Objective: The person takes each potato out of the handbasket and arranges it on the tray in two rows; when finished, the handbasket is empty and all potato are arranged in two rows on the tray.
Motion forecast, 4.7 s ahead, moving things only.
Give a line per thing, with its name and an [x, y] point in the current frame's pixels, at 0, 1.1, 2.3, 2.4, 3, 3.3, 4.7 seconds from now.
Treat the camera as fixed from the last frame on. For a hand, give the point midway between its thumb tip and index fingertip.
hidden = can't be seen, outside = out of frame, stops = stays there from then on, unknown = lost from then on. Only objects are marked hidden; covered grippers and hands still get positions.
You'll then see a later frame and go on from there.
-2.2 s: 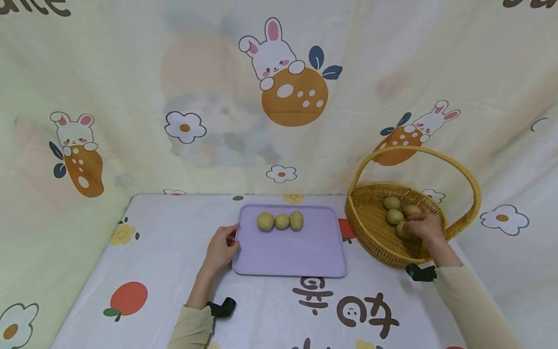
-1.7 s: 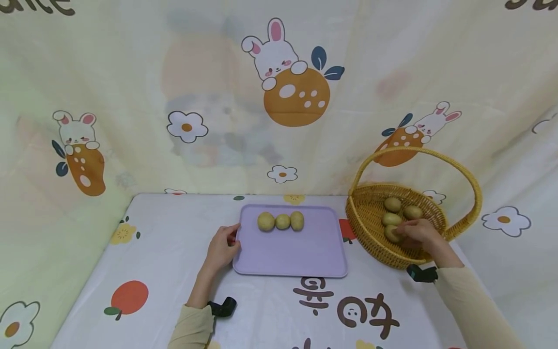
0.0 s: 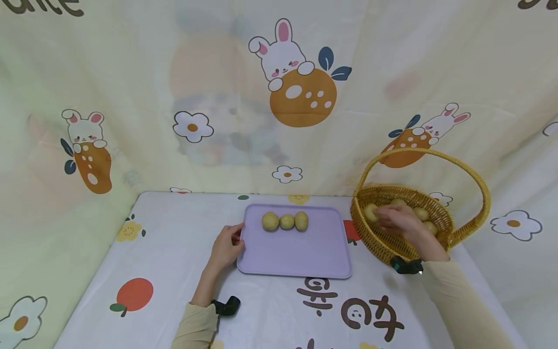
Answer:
small yellow potato: [371, 212] [362, 203] [324, 210] [323, 211] [315, 222] stops
right hand: [378, 210] [370, 201] [336, 209] [334, 210] [326, 216] [328, 216] [340, 204]

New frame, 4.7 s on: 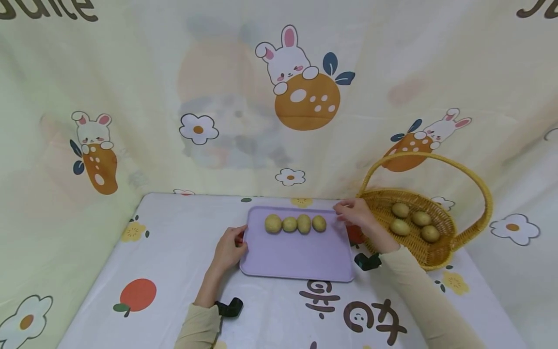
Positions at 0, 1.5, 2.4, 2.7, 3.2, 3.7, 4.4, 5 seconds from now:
yellow potato: [400, 227] [399, 228] [394, 231] [390, 228] [383, 220] [377, 218] [361, 211] [330, 217]
right hand: [342, 206] [407, 218] [403, 225] [399, 222] [392, 215] [386, 212] [371, 206] [340, 212]

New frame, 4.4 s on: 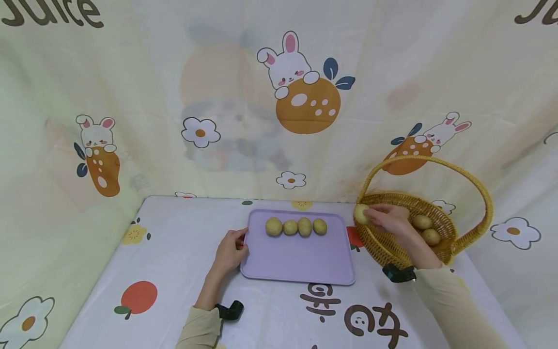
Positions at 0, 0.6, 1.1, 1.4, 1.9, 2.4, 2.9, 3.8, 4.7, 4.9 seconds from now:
yellow potato: [362, 213] [330, 219] [307, 227] [299, 232] [276, 243] stops
right hand: [371, 209] [340, 214] [320, 221] [309, 226] [288, 237] [286, 237] [292, 233] [329, 215] [392, 197] [403, 197]

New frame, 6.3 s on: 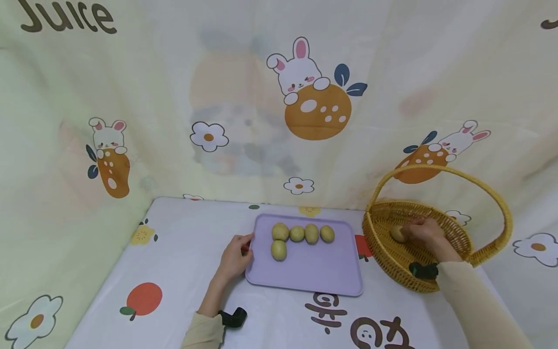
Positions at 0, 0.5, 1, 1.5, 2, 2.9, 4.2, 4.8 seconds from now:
yellow potato: [398, 234] [398, 236] [395, 237] [394, 232] [384, 223] [340, 227] [295, 249] [294, 248]
right hand: [407, 228] [406, 233] [405, 233] [399, 227] [396, 218] [349, 222] [307, 244] [308, 242]

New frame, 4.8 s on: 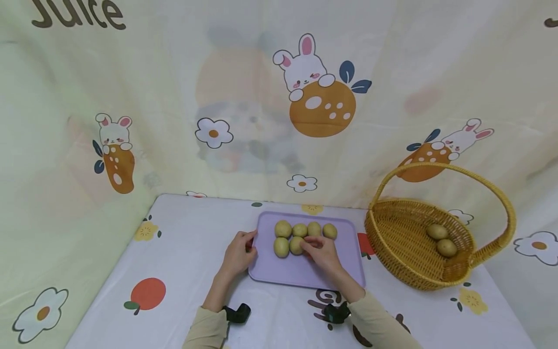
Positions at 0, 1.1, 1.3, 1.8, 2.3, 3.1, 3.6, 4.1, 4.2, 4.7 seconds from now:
yellow potato: [446, 247] [446, 247] [446, 247] [446, 247] hidden hidden [434, 251] [427, 250] stops
right hand: [311, 240] [363, 217] [378, 211] [403, 216] [426, 227] [446, 233] [439, 236] [434, 239] [432, 241] [432, 245]

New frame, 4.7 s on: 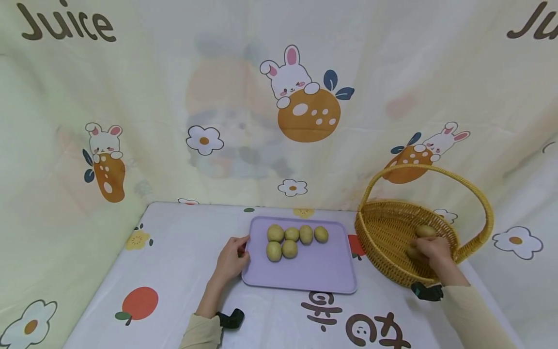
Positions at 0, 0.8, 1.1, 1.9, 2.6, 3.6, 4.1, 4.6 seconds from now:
yellow potato: [414, 251] [409, 247] [404, 243] [384, 234] [373, 225] [344, 222] [331, 231] [318, 242]
right hand: [419, 243] [416, 239] [411, 236] [391, 230] [380, 222] [351, 219] [339, 227] [329, 237]

